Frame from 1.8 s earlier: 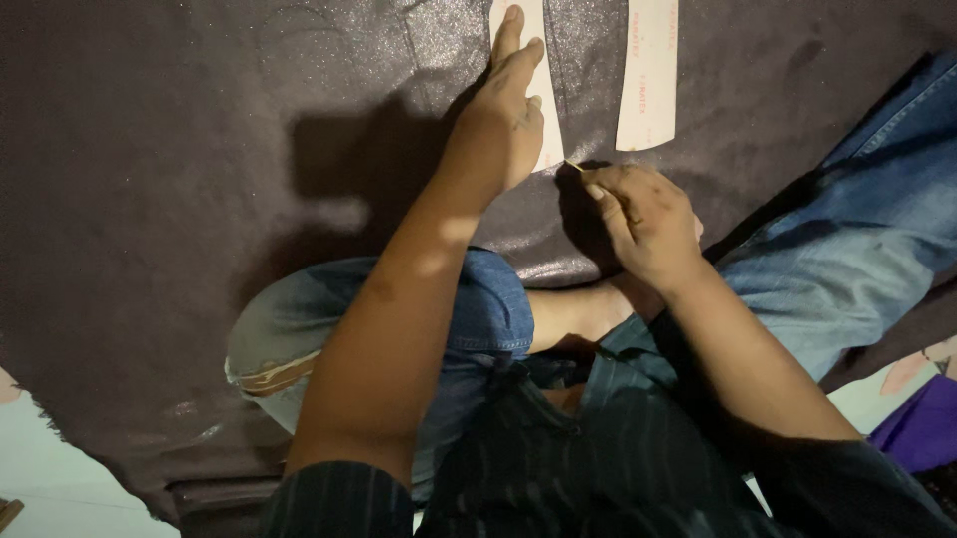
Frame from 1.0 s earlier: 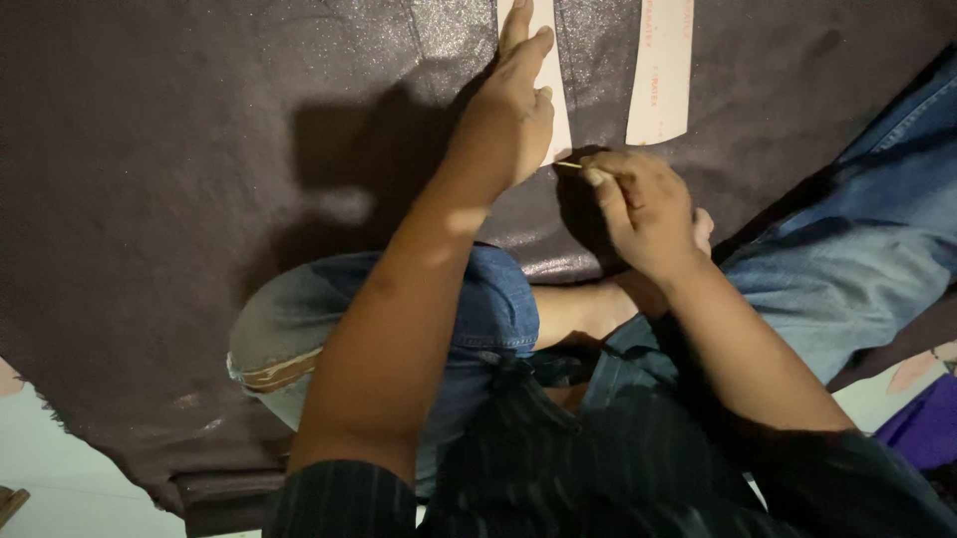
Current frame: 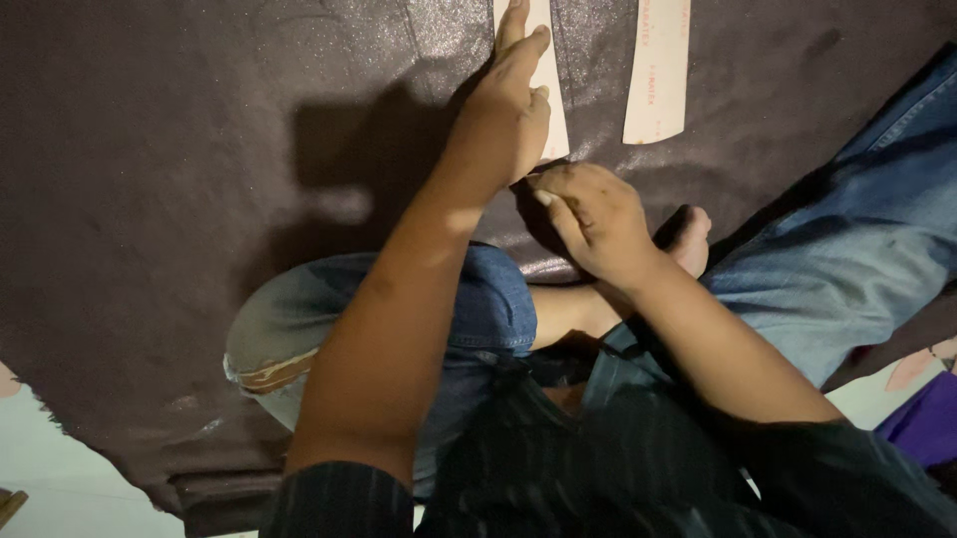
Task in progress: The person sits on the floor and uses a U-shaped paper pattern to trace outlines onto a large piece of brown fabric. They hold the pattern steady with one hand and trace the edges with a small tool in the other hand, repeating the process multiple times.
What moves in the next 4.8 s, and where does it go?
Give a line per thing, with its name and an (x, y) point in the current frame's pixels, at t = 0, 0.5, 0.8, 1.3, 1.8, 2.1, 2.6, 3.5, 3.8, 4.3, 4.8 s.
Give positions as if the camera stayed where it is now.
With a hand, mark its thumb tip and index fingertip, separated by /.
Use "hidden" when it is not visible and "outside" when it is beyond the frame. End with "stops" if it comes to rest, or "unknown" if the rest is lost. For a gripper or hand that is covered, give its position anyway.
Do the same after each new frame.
U-shaped paper pattern marked 40: (661, 57) (661, 57) (661, 57) (661, 57) (661, 57) (661, 57) (661, 57) outside outside outside (760, 60)
small thin tracing tool: (534, 178) (535, 175) (547, 172) (581, 159) (567, 80) (589, 110) hidden hidden hidden hidden outside
left hand: (537, 91)/(545, 25) (533, 92)/(542, 26) (539, 95)/(543, 33) (539, 95)/(542, 33) (550, 100)/(546, 58) (591, 172)/(573, 126) (593, 181)/(572, 144) (535, 71)/(495, 26) (491, 14)/outside outside (113, 158)/(37, 124)
right hand: (553, 194)/(549, 185) (562, 192)/(559, 182) (568, 187)/(563, 177) (604, 174)/(602, 164) (588, 104)/(585, 93) (611, 122)/(607, 116) (535, 131)/(532, 117) (662, 0)/outside (621, 12)/outside outside (690, 1)/outside

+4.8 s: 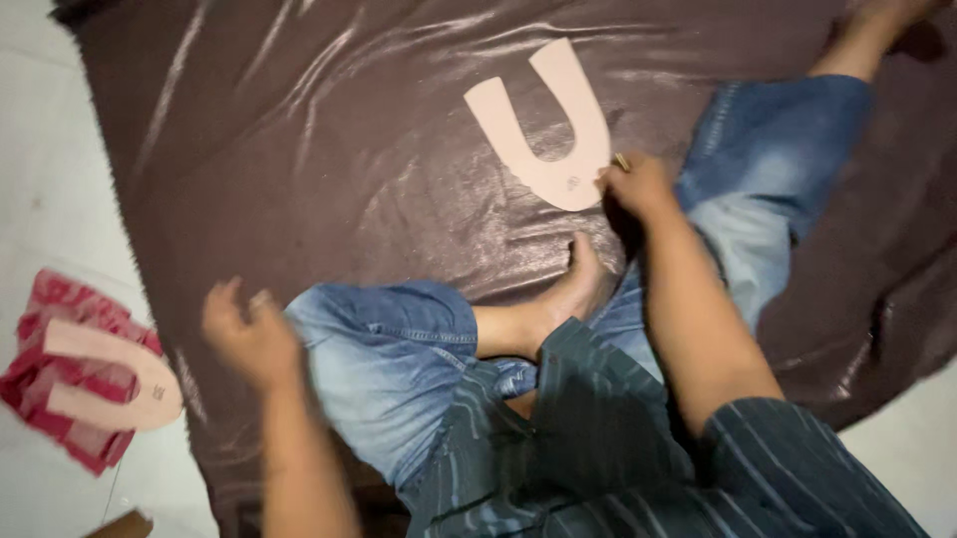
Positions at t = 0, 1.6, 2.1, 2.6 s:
U-shaped paper pattern marked 40: (564, 170) (592, 187) stops
right hand: (602, 167)/(606, 158) (680, 257)/(690, 254) (664, 233)/(674, 230) (636, 233)/(642, 232)

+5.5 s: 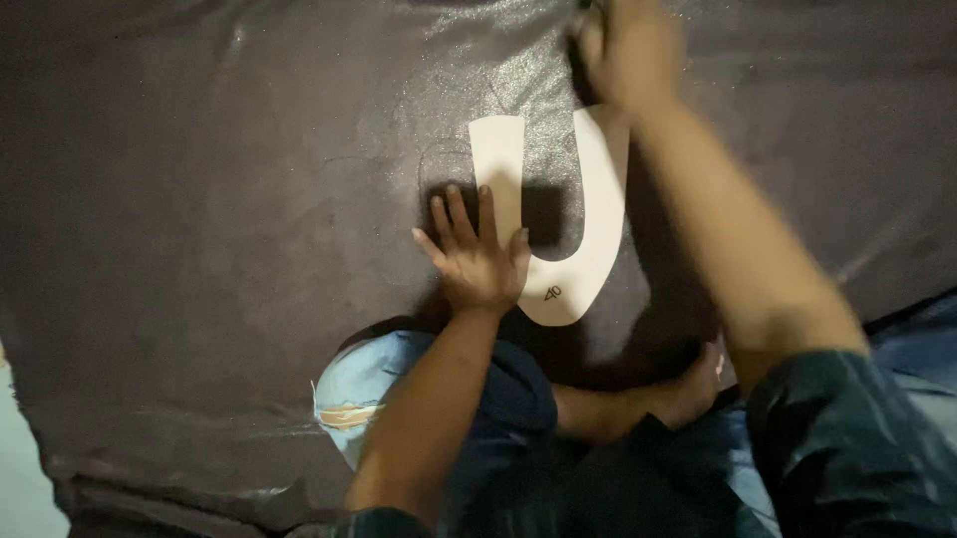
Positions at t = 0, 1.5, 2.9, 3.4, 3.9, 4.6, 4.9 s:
U-shaped paper pattern marked 40: (556, 275) (663, 268) (590, 293) stops
left hand: (523, 233)/(482, 192) (604, 375)/(593, 354) (499, 237)/(512, 195) stops
right hand: (588, 17)/outside (718, 228)/(717, 227) (638, 240)/(656, 214) stops

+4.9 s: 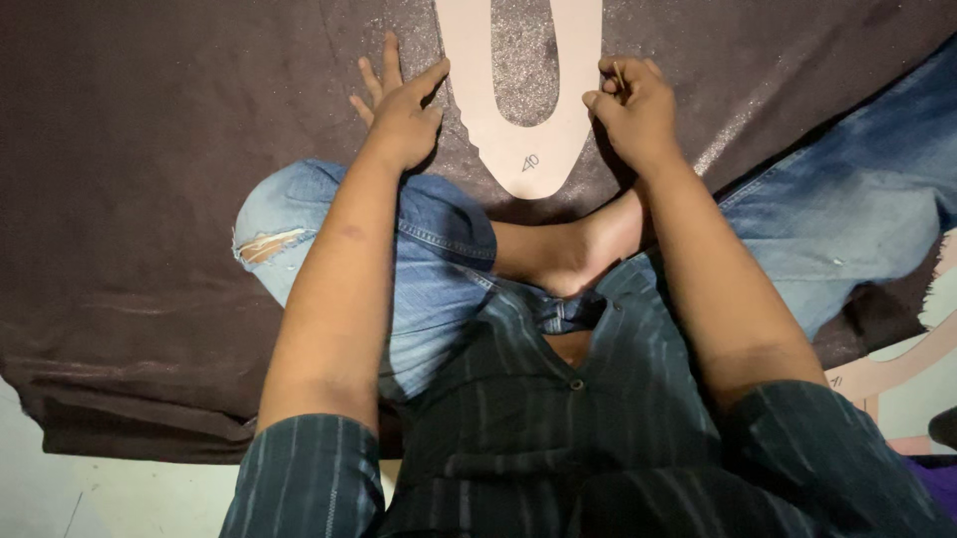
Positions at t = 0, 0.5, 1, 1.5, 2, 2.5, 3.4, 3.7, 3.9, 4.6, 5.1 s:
U-shaped paper pattern marked 40: (528, 142) (529, 144) (574, 52) stops
left hand: (437, 113)/(449, 65) (450, 114)/(451, 65) (515, 166)/(481, 127) (554, 194)/(553, 198) (573, 197)/(556, 205) (562, 198)/(559, 201) (558, 211)/(553, 211) (558, 209)/(550, 209) (559, 207)/(549, 209) (549, 178)/(534, 181) (556, 208)/(551, 208)
right hand: (591, 97)/(605, 70) (592, 98)/(607, 68) (587, 96)/(608, 69) (480, 143)/(476, 134) (487, 152)/(483, 141) (487, 153)/(487, 146) (483, 132)/(477, 127) (471, 115)/(468, 111) (476, 123)/(474, 118) (468, 102)/(469, 101) (482, 150)/(477, 141)

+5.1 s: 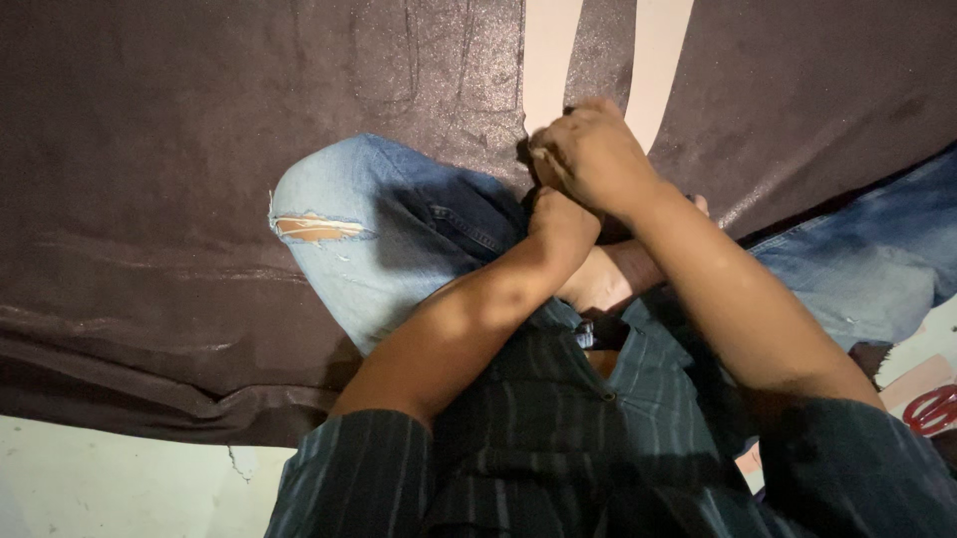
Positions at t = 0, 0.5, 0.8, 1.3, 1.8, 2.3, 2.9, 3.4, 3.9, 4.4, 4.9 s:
left hand: (578, 223)/(571, 222) (586, 195)/(573, 182) (576, 169)/(565, 160) (559, 148)/(548, 128) (574, 147)/(567, 131) (578, 149)/(574, 130) (573, 125)/(557, 81) (574, 146)/(560, 99) (577, 137)/(565, 101) (578, 133)/(560, 93) (574, 140)/(560, 94)
right hand: (541, 156)/(536, 146) (527, 98)/(534, 95) (535, 92)/(533, 72) (545, 38)/(537, 36) outside outside outside outside outside outside outside

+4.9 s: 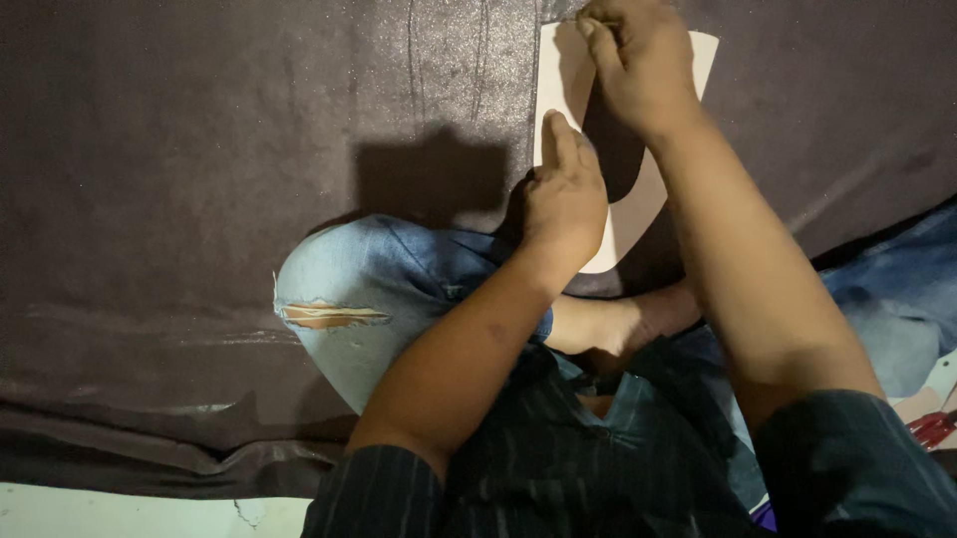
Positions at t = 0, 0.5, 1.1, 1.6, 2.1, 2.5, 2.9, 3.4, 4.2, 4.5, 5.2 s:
small thin tracing tool: (573, 18) (611, 27) (591, 98) (591, 131) (591, 163) (590, 188) (624, 194) (655, 154) (577, 180) (613, 202) (670, 148)
left hand: (581, 180)/(566, 132) (585, 185)/(570, 144) (572, 160)/(574, 132) (559, 156)/(561, 112) (556, 207)/(555, 85) (555, 203)/(553, 83) (554, 204)/(555, 82) (557, 206)/(555, 83) (544, 175)/(559, 73) (559, 204)/(554, 87) (558, 209)/(555, 92)
right hand: (592, 24)/(589, 22) (634, 28)/(634, 26) (602, 96)/(602, 94) (600, 144)/(591, 137) (596, 164)/(591, 152) (611, 198)/(603, 187) (641, 191)/(641, 185) (674, 170)/(672, 161) (582, 189)/(581, 180) (629, 207)/(624, 198) (683, 154)/(682, 150)

